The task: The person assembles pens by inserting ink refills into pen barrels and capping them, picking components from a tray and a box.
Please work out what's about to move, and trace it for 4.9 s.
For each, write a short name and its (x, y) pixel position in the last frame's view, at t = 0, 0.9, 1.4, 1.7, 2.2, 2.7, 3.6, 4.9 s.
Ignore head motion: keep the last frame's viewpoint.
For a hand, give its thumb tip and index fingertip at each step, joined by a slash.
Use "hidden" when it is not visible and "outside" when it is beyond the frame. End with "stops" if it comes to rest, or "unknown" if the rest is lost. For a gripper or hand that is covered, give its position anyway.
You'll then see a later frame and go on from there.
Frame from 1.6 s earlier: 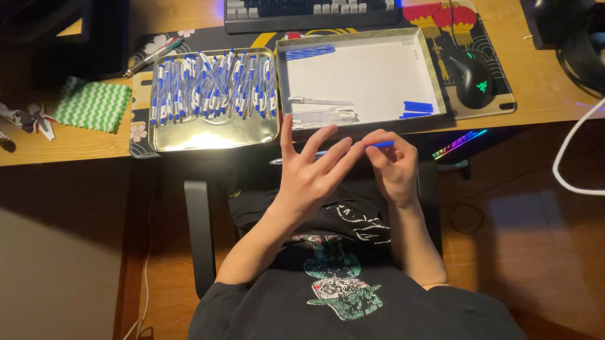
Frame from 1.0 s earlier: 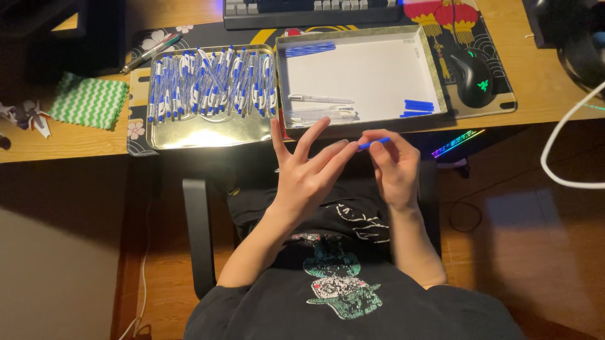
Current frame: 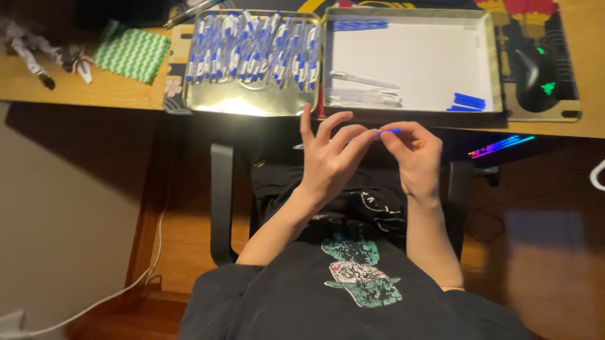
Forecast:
clear pen barrel with white clip: (336, 141) (343, 144) (329, 132) (340, 147) (304, 112) (211, 16) hidden hidden
blue pen plunger cap: (390, 132) (384, 143) (355, 122) (378, 145) (289, 62) outside hidden hidden
left hand: (371, 136)/(374, 130) (377, 143)/(378, 138) (346, 130)/(350, 118) (370, 146)/(370, 141) (319, 114)/(325, 104) (223, 10)/(219, 14) (248, 50)/(246, 61) (310, 85)/(311, 55)
right hand: (382, 132)/(385, 126) (395, 171)/(411, 97) (415, 162)/(432, 94) (417, 151)/(422, 98) (424, 150)/(438, 91) (445, 117)/(457, 94) (435, 117)/(437, 100) (433, 113)/(426, 103)

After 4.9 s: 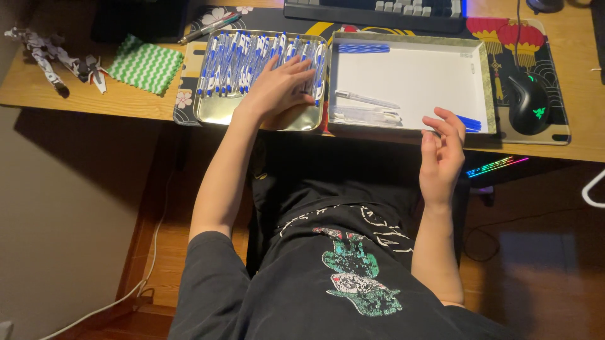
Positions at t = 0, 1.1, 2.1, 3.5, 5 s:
clear pen barrel with white clip: (368, 99) (368, 99) (378, 79) (367, 164) (364, 164)
left hand: (313, 103)/(314, 75) (224, 59)/(222, 52) (303, 82)/(308, 69) (377, 164)/(383, 164) (375, 167)/(377, 152)
right hand: (429, 133)/(422, 124) (425, 116)/(414, 114) (389, 89)/(388, 83) (476, 72)/(463, 69) (423, 136)/(429, 126)

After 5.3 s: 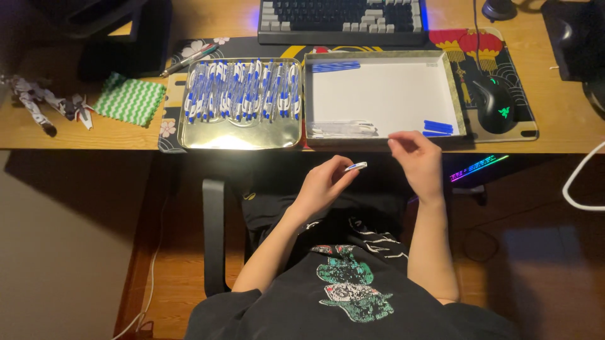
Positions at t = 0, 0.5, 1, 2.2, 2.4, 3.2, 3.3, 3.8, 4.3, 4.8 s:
clear pen barrel with white clip: (344, 171) (343, 169) (339, 165) (337, 164) (340, 167) (339, 166) (339, 166) (338, 166) (334, 162) (329, 161)
thin blue ink refill: hidden hidden hidden hidden hidden hidden hidden (354, 92) (368, 92) (364, 129)
left hand: (356, 175)/(354, 167) (355, 172)/(355, 163) (349, 168)/(348, 159) (348, 167)/(347, 159) (351, 169)/(350, 161) (350, 168)/(349, 160) (349, 168)/(349, 160) (348, 168)/(348, 160) (342, 164)/(342, 154) (336, 163)/(342, 144)
right hand: (389, 141)/(390, 134) (358, 158)/(356, 154) (360, 158)/(358, 157) (361, 149)/(360, 137) (361, 105)/(353, 104) (332, 98)/(338, 78) (331, 91)/(336, 74) (357, 92)/(362, 94) (369, 105)/(370, 92) (368, 141)/(361, 131)

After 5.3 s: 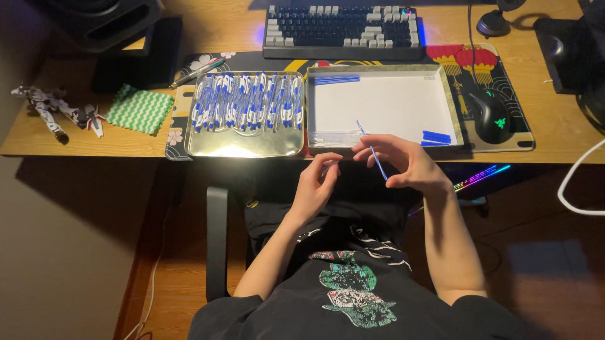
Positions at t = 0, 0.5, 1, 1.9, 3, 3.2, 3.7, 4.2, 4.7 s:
clear pen barrel with white clip: (324, 171) (327, 176) (329, 178) (334, 178) (333, 181) (333, 185) (331, 182) (330, 181) (337, 179)
blue pen plunger cap: hidden hidden hidden hidden (399, 140) (377, 167) (361, 173) stops
left hand: (336, 166)/(341, 156) (345, 172)/(345, 167) (347, 175)/(349, 170) (353, 177)/(349, 169) (354, 180)/(353, 172) (357, 185)/(358, 176) (353, 179)/(355, 173) (351, 178)/(353, 172) (352, 184)/(354, 168)
right hand: (388, 191)/(362, 139) (420, 155)/(365, 167) (415, 140)/(363, 164) (424, 128)/(427, 127) (399, 141)/(397, 129) (383, 164)/(383, 157) (365, 174)/(365, 166) (363, 175)/(362, 168) (362, 171)/(361, 163)

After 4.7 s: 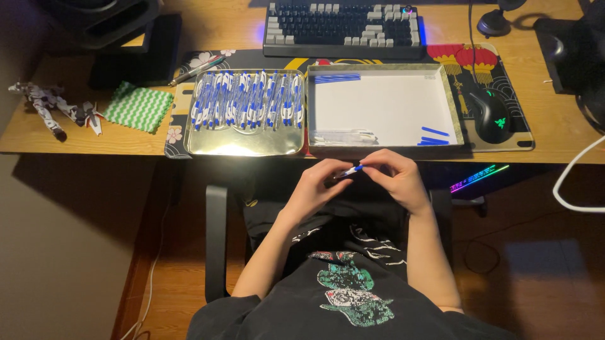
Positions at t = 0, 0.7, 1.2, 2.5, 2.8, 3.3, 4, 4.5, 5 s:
clear pen barrel with white clip: (337, 178) (332, 180) (328, 170) (371, 159) (358, 170) (370, 164) (361, 175) (370, 172) (192, 119)
blue pen plunger cap: (359, 168) (352, 166) (346, 164) (329, 155) (328, 158) (328, 162) (318, 170) (325, 172) (245, 128)
left hand: (352, 183)/(354, 167) (353, 184)/(359, 180) (343, 174)/(341, 165) (291, 152)/(315, 137) (305, 163)/(318, 134) (298, 155)/(314, 141) (291, 161)/(300, 146) (339, 177)/(338, 155) (198, 110)/(194, 108)
right hand: (362, 170)/(361, 162) (331, 205)/(351, 143) (401, 150)/(392, 183) (375, 156)/(363, 153) (353, 165)/(343, 165) (372, 161)/(363, 148) (362, 171)/(348, 168) (363, 167)/(349, 167) (371, 160)/(360, 148)

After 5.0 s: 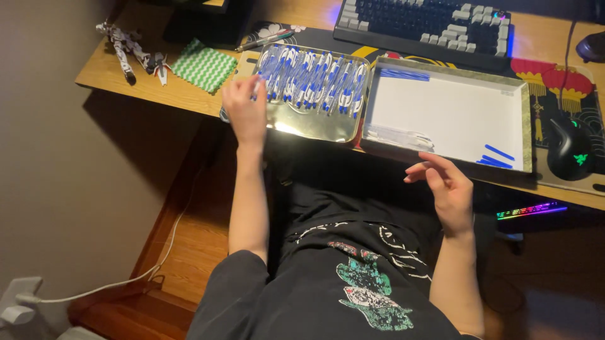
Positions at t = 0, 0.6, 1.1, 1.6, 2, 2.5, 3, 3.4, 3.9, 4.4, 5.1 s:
clear pen barrel with white clip: (256, 90) (236, 51) (267, 58) hidden hidden hidden hidden hidden hidden hidden hidden
blue pen plunger cap: (307, 109) (215, 27) hidden hidden hidden hidden hidden hidden hidden hidden hidden
clear pen barrel with white clip: hidden hidden hidden hidden hidden (403, 133) (399, 137) (379, 179) (392, 150) stops
left hand: (264, 82)/(260, 80) (233, 42)/(209, 28) (270, 54)/(266, 62) (288, 59)/(290, 50) (356, 145)/(363, 136) (366, 150)/(375, 143) (366, 151)/(375, 143) (382, 155)/(399, 164) (387, 161)/(400, 162) stops
right hand: (429, 169)/(420, 154) (423, 173)/(415, 163) (423, 172)/(414, 165) (474, 138)/(465, 134) (420, 139)/(421, 133) (416, 143)/(417, 134) (422, 131)/(419, 129) (402, 166)/(397, 164) (496, 115)/(500, 92) (518, 120)/(512, 98) (531, 98)/(526, 91)

